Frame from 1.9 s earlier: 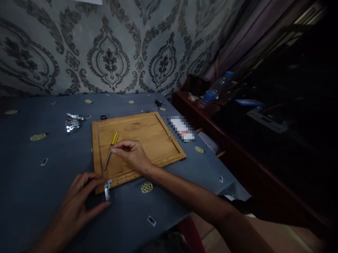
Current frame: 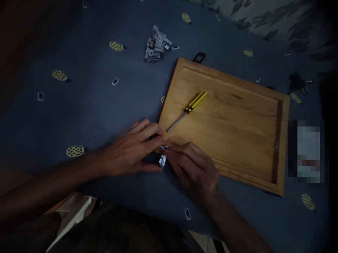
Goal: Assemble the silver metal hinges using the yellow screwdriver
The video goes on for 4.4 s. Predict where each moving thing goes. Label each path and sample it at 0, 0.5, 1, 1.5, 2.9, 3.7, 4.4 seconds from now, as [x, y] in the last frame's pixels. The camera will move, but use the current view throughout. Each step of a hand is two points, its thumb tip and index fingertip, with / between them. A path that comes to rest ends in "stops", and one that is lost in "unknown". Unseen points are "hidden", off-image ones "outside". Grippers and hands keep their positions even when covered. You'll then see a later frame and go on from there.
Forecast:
right hand: [168, 155]/[161, 156] [167, 155]/[162, 156] [165, 156]/[162, 156] [167, 156]/[163, 155] [169, 155]/[165, 157] [169, 155]/[164, 161] [169, 158]/[166, 161]

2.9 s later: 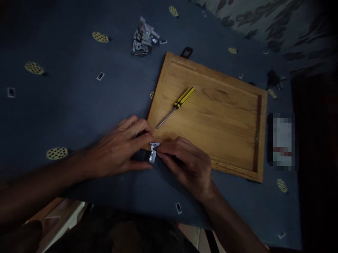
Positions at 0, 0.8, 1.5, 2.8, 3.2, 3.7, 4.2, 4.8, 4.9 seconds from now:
left hand: [153, 165]/[154, 146] [151, 163]/[152, 146] [152, 164]/[154, 147] [154, 164]/[155, 144] [153, 163]/[155, 143] [151, 159]/[154, 142] [147, 162]/[162, 141] [148, 160]/[160, 148] [146, 159]/[161, 147]
right hand: [158, 152]/[154, 154] [158, 152]/[153, 157] [159, 154]/[155, 158] [155, 151]/[150, 152] [161, 157]/[156, 155] [148, 158]/[147, 168] stops

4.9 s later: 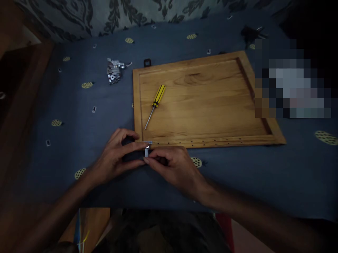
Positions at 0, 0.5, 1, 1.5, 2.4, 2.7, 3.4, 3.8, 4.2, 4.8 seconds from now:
yellow and black screwdriver: [155, 105] [155, 105] [155, 105] [155, 105] [155, 105] [155, 105] [156, 104] [157, 106] [183, 98] [178, 120]
left hand: [143, 158]/[150, 144] [144, 158]/[149, 145] [143, 158]/[148, 145] [144, 160]/[148, 143] [148, 161]/[148, 139] [148, 161]/[148, 140] [148, 161]/[147, 141] [148, 163]/[146, 141] [147, 160]/[145, 142] [149, 162]/[146, 142]
right hand: [146, 157]/[147, 167] [151, 152]/[144, 150] [150, 150]/[138, 150] [150, 150]/[139, 149] [149, 149]/[139, 149] [149, 149]/[137, 148] [152, 96]/[157, 89] [150, 102]/[155, 99] [168, 100]/[197, 90] [168, 120]/[174, 118]

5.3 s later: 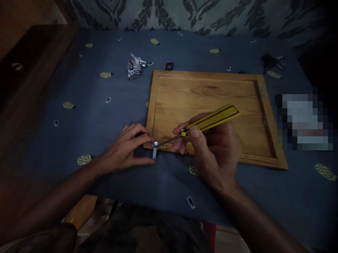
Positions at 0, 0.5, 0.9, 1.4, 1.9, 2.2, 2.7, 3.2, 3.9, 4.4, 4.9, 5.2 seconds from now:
yellow and black screwdriver: [198, 126] [193, 127] [192, 129] [189, 132] [184, 128] [189, 132] [197, 133] [191, 135] [196, 133] [188, 134] [180, 138] [180, 138]
right hand: [187, 124]/[192, 124] [182, 127]/[187, 126] [179, 130]/[184, 127] [167, 136]/[176, 135] [158, 138]/[165, 137] [162, 138]/[168, 139] [174, 134]/[178, 140] [164, 137]/[177, 139] [171, 135]/[175, 136] [165, 136]/[172, 138] [158, 143]/[168, 141] [156, 144]/[168, 138]

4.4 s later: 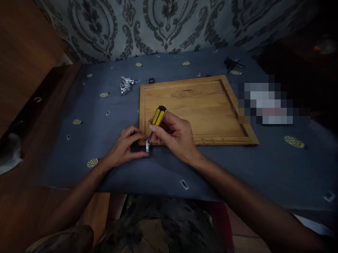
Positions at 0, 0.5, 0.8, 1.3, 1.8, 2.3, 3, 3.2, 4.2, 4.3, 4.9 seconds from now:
yellow and black screwdriver: [156, 122] [149, 122] [150, 123] [158, 121] [156, 123] [152, 121] [150, 125] [150, 126] [147, 125] stops
right hand: [144, 125]/[154, 130] [138, 129]/[149, 130] [137, 129]/[150, 129] [144, 125]/[156, 127] [143, 127]/[155, 130] [143, 128]/[150, 131] [142, 132]/[146, 132] [140, 133]/[148, 132] [138, 133]/[142, 127] [139, 132]/[145, 131] [136, 133]/[143, 128]

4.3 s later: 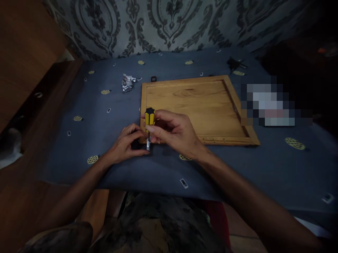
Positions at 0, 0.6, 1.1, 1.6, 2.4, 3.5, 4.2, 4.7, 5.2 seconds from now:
yellow and black screwdriver: [149, 122] [149, 123] [148, 124] [147, 124] [147, 121] [146, 120] [153, 116] [153, 118] [152, 119]
right hand: [142, 129]/[147, 128] [139, 129]/[145, 126] [139, 129]/[146, 127] [137, 129]/[146, 127] [136, 127]/[140, 122] [138, 127]/[142, 125] [142, 118]/[155, 121] [143, 118]/[154, 122] [142, 120]/[153, 124]

